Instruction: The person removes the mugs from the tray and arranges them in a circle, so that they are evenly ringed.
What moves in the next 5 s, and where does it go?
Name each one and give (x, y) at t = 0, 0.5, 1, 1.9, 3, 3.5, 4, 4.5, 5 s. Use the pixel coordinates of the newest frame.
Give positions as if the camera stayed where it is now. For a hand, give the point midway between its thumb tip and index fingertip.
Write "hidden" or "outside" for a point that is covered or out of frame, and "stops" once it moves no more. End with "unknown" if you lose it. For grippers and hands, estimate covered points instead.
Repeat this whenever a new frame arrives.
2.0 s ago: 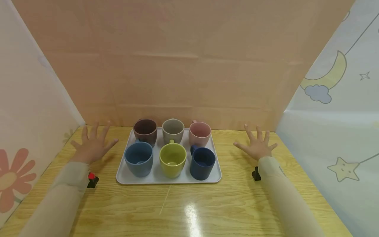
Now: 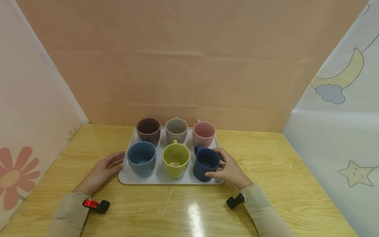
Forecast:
dark blue mug: (206, 164) (215, 161) (231, 152) (244, 134) (247, 133) stops
pink mug: (204, 134) (204, 134) (204, 134) (204, 134) (204, 134) (204, 134) (203, 136) (204, 136) (213, 135)
right hand: (210, 164) (221, 159) (239, 149) (252, 130) (256, 128) (230, 129) (211, 134) (209, 133) (219, 131)

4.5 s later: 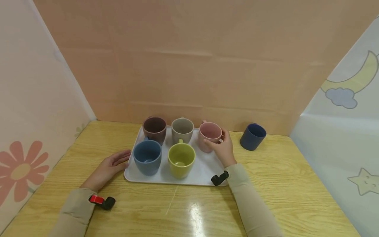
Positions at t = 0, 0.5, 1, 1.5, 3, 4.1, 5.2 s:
pink mug: (210, 136) (219, 136) (235, 139) (238, 142) stops
yellow-green mug: (181, 160) (181, 160) (181, 160) (181, 160) (181, 160) (181, 160) (202, 148)
right hand: (214, 134) (225, 132) (242, 135) (246, 139) (235, 142) (184, 158) (207, 146)

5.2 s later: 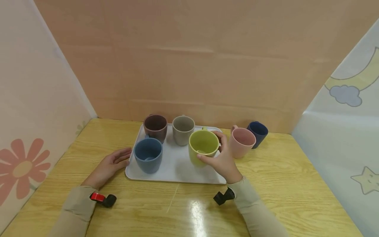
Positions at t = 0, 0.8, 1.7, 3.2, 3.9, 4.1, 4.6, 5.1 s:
yellow-green mug: (203, 147) (258, 147) (280, 147) stops
right hand: (208, 145) (268, 143) (291, 144) (300, 137) (235, 137) (214, 140) (167, 152) (152, 151)

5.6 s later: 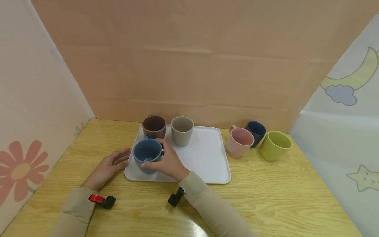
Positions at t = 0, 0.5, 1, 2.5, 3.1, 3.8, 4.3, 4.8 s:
light blue mug: (147, 155) (152, 157) (165, 160) (243, 168) (247, 170) (248, 171) stops
right hand: (149, 153) (153, 154) (167, 156) (249, 163) (254, 165) (256, 165) (263, 147) (239, 143)

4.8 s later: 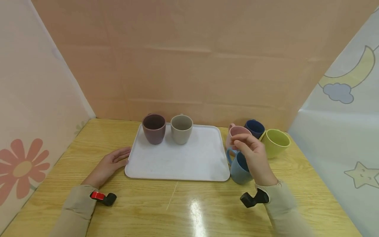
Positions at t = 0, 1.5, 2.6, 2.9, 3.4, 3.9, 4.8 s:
gray mug: (181, 129) (181, 129) (182, 135) (185, 138) (195, 144) (219, 146) (294, 145)
right hand: (237, 140) (186, 125) (186, 132) (189, 134) (200, 139) (228, 140) (308, 142)

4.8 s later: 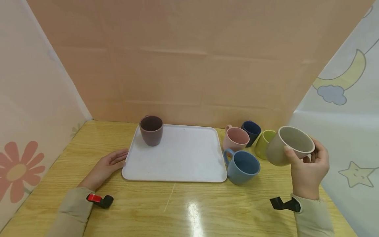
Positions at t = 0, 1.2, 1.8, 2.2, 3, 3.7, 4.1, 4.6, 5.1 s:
gray mug: (289, 145) (285, 165) (281, 164) stops
right hand: (302, 143) (297, 163) (291, 161) (298, 156) (226, 145) (178, 129) (165, 126) (153, 125) (154, 127)

